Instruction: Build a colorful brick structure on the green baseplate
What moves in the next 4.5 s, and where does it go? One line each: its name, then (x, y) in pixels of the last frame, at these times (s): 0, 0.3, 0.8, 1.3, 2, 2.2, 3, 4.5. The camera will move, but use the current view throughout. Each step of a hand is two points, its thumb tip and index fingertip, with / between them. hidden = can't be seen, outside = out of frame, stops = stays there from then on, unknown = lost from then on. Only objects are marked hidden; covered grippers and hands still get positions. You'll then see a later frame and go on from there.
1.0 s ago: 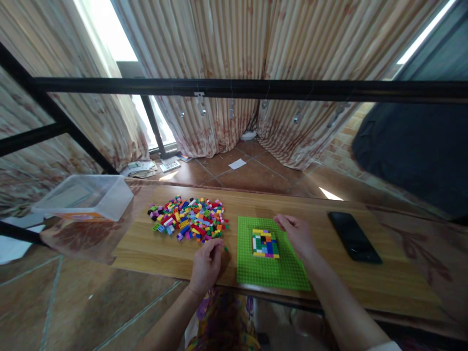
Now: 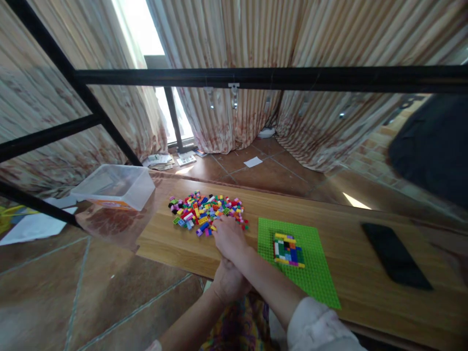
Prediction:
long red brick: hidden hidden (229, 227) (245, 235) hidden hidden hidden hidden
long light blue brick: hidden hidden hidden hidden hidden (225, 220) (237, 239) (241, 239)
small purple-blue brick: hidden hidden hidden hidden hidden hidden (239, 232) (318, 244)
left hand: (251, 270)/(254, 259) (251, 271)/(258, 258) (248, 271)/(252, 266) (252, 268)/(253, 268) (251, 267)/(252, 271) (251, 269)/(254, 271) (235, 241)/(239, 240) (244, 246)/(245, 250)
right hand: (216, 230)/(214, 231) (225, 228)/(220, 229) (234, 232)/(228, 227) (250, 242)/(244, 236) (234, 225)/(231, 222) (232, 223)/(230, 221) (248, 246)/(246, 243) (323, 243)/(316, 239)

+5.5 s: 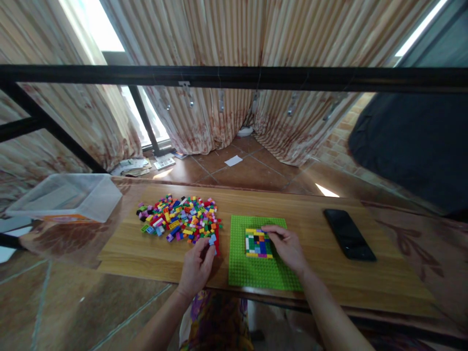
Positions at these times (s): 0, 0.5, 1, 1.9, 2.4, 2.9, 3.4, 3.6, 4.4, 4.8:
long light blue brick: (212, 240) (213, 240) (213, 241) (212, 240) (215, 240) (217, 248) stops
right hand: (267, 231)/(262, 230) (264, 227)/(262, 221) (261, 230)/(258, 223) (292, 229)/(288, 226) (261, 241)/(257, 237) (220, 245)/(215, 243) (221, 220)/(217, 222) (221, 219)/(218, 222) (269, 232)/(263, 231) (268, 233)/(260, 232)

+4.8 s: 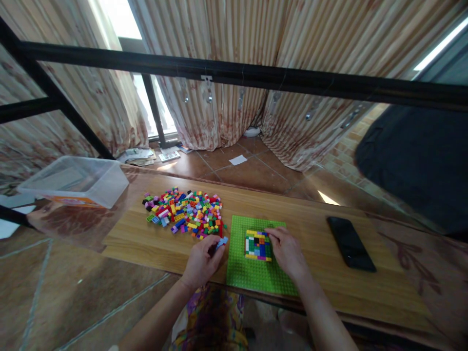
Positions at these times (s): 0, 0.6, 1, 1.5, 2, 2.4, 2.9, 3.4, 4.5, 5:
wide dark blue brick: hidden hidden hidden hidden hidden hidden hidden (179, 226) (258, 289) (249, 280)
left hand: (223, 247)/(224, 247) (224, 247)/(224, 247) (224, 247)/(225, 247) (225, 247)/(225, 247) (224, 247)/(225, 248) (220, 247)/(223, 245) (216, 244)/(217, 239) (177, 229)/(177, 226) (254, 287)/(263, 288) (243, 279)/(254, 274)
right hand: (271, 234)/(262, 233) (268, 234)/(263, 233) (266, 235)/(262, 235) (270, 233)/(265, 233) (267, 233)/(263, 237) (275, 235)/(268, 233) (233, 281)/(228, 279) (247, 299)/(242, 295) (267, 296)/(260, 284) (250, 290)/(248, 273)

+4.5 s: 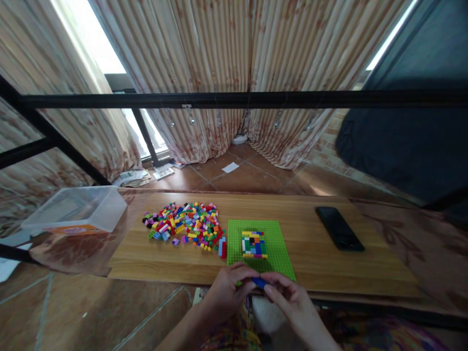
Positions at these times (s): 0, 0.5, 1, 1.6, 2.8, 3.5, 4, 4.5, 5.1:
wide dark blue brick: (259, 283) (250, 277) (245, 256) (246, 239) (245, 240) (244, 240) (246, 237) stops
left hand: (255, 282)/(263, 282) (244, 277)/(254, 270) (247, 258)/(248, 252) (239, 245)/(244, 238) (242, 252)/(246, 238) (243, 254)/(245, 238) (242, 255)/(242, 234) (238, 257)/(246, 233) (220, 259)/(227, 242)
right hand: (266, 287)/(260, 279) (252, 286)/(248, 271) (246, 265)/(241, 251) (247, 244)/(244, 234) (252, 250)/(245, 240) (253, 250)/(244, 240) (254, 250)/(243, 240) (273, 261)/(269, 251) (271, 261)/(270, 252)

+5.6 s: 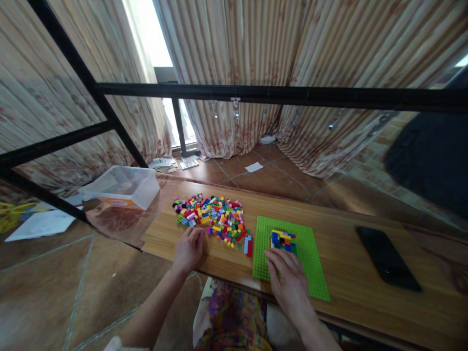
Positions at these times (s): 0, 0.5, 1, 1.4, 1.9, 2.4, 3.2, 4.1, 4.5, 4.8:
long red brick: (250, 248) (248, 248) (245, 248) (243, 248) hidden hidden hidden hidden (230, 261) (255, 287)
long light blue brick: (246, 246) (245, 245) (243, 244) (247, 249) (243, 252) (282, 246) (279, 241) stops
small light blue brick: (249, 238) (248, 238) (246, 239) (244, 239) hidden hidden hidden hidden (234, 246) (264, 271)
left hand: (203, 235)/(206, 233) (205, 232)/(208, 231) (205, 232)/(206, 230) (245, 251)/(245, 247) (241, 242)/(242, 248) (234, 235)/(232, 243) (227, 236)/(226, 240) (228, 236)/(226, 239) (238, 247)/(236, 256) (270, 271)/(265, 283)
right hand: (270, 261)/(264, 254) (247, 239)/(246, 235) (243, 237)/(243, 230) (249, 242)/(247, 236) (242, 252)/(239, 257) (278, 247)/(277, 248) (284, 238)/(281, 238) (281, 241)/(277, 236) (273, 260)/(263, 252) (268, 277)/(260, 268)

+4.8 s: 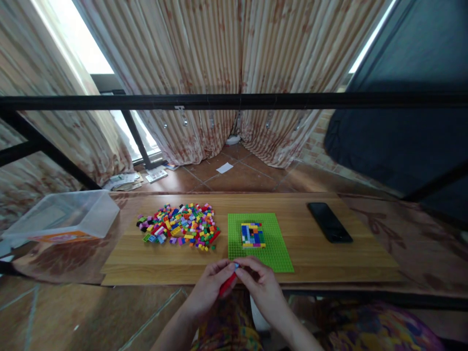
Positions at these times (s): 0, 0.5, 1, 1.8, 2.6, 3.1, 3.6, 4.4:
long red brick: (227, 284) (232, 269) (220, 252) (215, 254) (216, 254) (216, 254) (216, 254) (225, 259)
small light blue brick: (236, 266) (263, 251) (273, 243) (261, 226) (261, 227) (260, 228) (259, 228) hidden
left hand: (237, 264)/(237, 276) (238, 255)/(241, 260) (226, 253)/(224, 247) (220, 254)/(223, 247) (220, 254)/(223, 247) (221, 253)/(224, 247) (221, 254)/(224, 248) (228, 264)/(230, 247)
right hand: (237, 271)/(231, 264) (265, 253)/(263, 249) (274, 243)/(271, 239) (263, 227)/(260, 229) (262, 230)/(259, 230) (260, 229)/(259, 231) (261, 229)/(257, 232) (257, 256)/(250, 250)

